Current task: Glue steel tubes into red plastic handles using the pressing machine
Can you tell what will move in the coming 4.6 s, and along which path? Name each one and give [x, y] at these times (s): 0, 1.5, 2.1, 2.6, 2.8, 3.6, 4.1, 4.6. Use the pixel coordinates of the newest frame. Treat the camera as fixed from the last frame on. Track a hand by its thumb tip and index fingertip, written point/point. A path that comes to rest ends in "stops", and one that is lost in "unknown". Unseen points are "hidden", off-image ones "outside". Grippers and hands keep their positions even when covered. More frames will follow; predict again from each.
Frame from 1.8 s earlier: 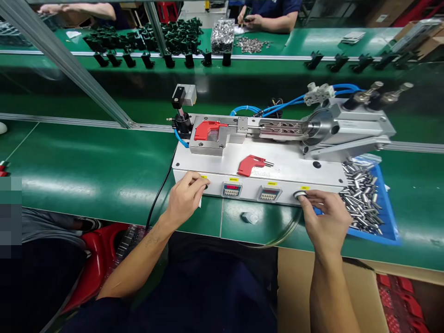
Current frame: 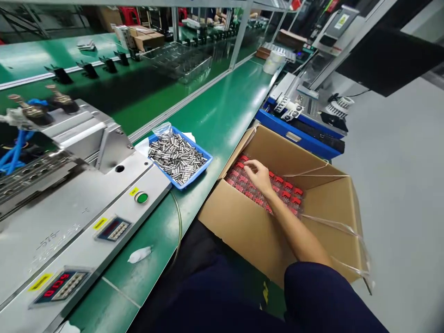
red plastic handle: hidden [157, 264] outside outside outside outside outside outside
white glue bottle: [140, 254] [140, 254] [128, 246] [124, 282] [131, 265] [121, 282] [121, 283] [119, 286]
right hand: [241, 168]/[241, 168] [157, 243]/[155, 245] [113, 262]/[115, 251] [97, 306]/[110, 294] [105, 291]/[117, 278] [99, 301]/[116, 292] [103, 297]/[117, 290] [105, 296]/[117, 291]

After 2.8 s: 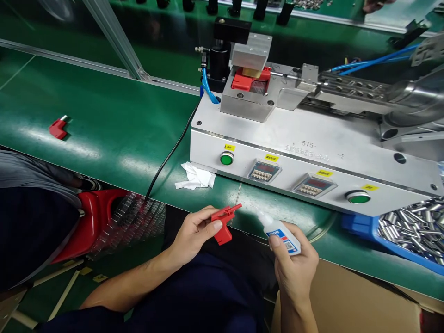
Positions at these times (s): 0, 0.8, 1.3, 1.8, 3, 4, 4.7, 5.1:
red plastic handle: [246, 80] [246, 80] [246, 80] [246, 80] [246, 80] [246, 80] [257, 76] [307, 27]
red plastic handle: [223, 223] [224, 226] [224, 225] [225, 226] [215, 211] [224, 202] [223, 199] [223, 197]
white glue bottle: [282, 238] [274, 240] [275, 241] [274, 243] [279, 221] stops
short steel tube: hidden hidden hidden hidden [410, 215] [292, 63] hidden hidden
left hand: [224, 219]/[230, 218] [226, 222]/[231, 221] [225, 220]/[231, 220] [227, 223]/[232, 221] [219, 208]/[214, 199] [224, 197]/[227, 192] [224, 195]/[229, 190] [224, 195]/[229, 187]
right hand: [267, 229]/[265, 226] [263, 231]/[262, 236] [265, 231]/[263, 236] [263, 232]/[262, 237] [414, 224]/[407, 217] [305, 58]/[289, 68] [284, 66]/[269, 74] [329, 33]/[311, 42]

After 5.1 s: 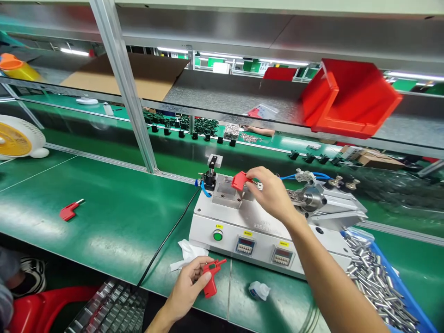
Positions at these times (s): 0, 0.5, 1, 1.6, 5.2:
red plastic handle: [240, 180] [264, 225] [267, 227] [111, 205] [111, 205]
red plastic handle: [210, 277] [226, 183] [232, 187] [222, 190] [222, 190]
left hand: [211, 273]/[214, 265] [226, 181]/[230, 171] [225, 184]/[226, 189] [214, 246]/[218, 239] unknown
right hand: [248, 182]/[243, 183] [271, 223]/[267, 221] [275, 225]/[269, 221] [319, 272]/[311, 265] unknown

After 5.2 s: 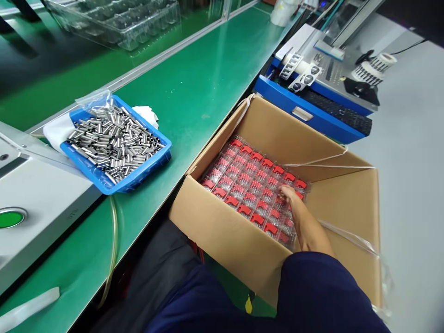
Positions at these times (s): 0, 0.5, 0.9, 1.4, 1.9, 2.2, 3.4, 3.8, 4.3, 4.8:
white glue bottle: [28, 310] [28, 310] [28, 310] [28, 310] [3, 287] outside outside outside stops
right hand: [278, 179]/[278, 183] [285, 170]/[287, 173] unknown

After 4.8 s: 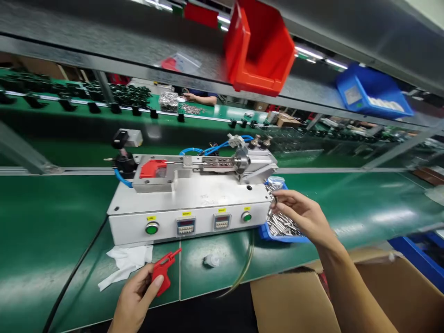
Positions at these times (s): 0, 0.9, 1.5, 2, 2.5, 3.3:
red plastic handle: [152, 168] [152, 168] [182, 166] [206, 193] stops
red plastic handle: [162, 273] [168, 262] [164, 255] [157, 158] [158, 160] [150, 168]
short steel tube: [273, 198] [169, 151] hidden hidden hidden hidden
left hand: [162, 273]/[165, 269] [166, 263]/[166, 270] [158, 260]/[161, 240] [150, 154]/[158, 152] [153, 166]/[156, 166] [148, 221]/[150, 222]
right hand: [278, 205]/[271, 195] [174, 153]/[169, 157] [188, 162]/[186, 165] [214, 189]/[209, 187] [214, 190]/[210, 184] [242, 211]/[248, 211]

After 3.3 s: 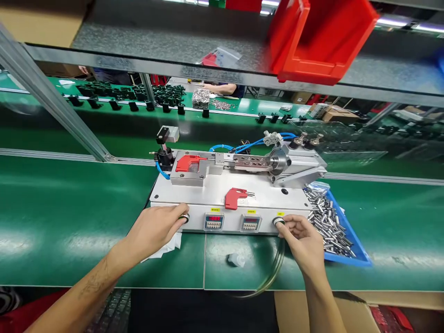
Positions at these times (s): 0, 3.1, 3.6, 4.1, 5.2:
red plastic handle: hidden hidden hidden outside [194, 276]
white glue bottle: [236, 260] [236, 260] [236, 260] [236, 260] [235, 274]
right hand: [275, 219]/[282, 220] outside unknown

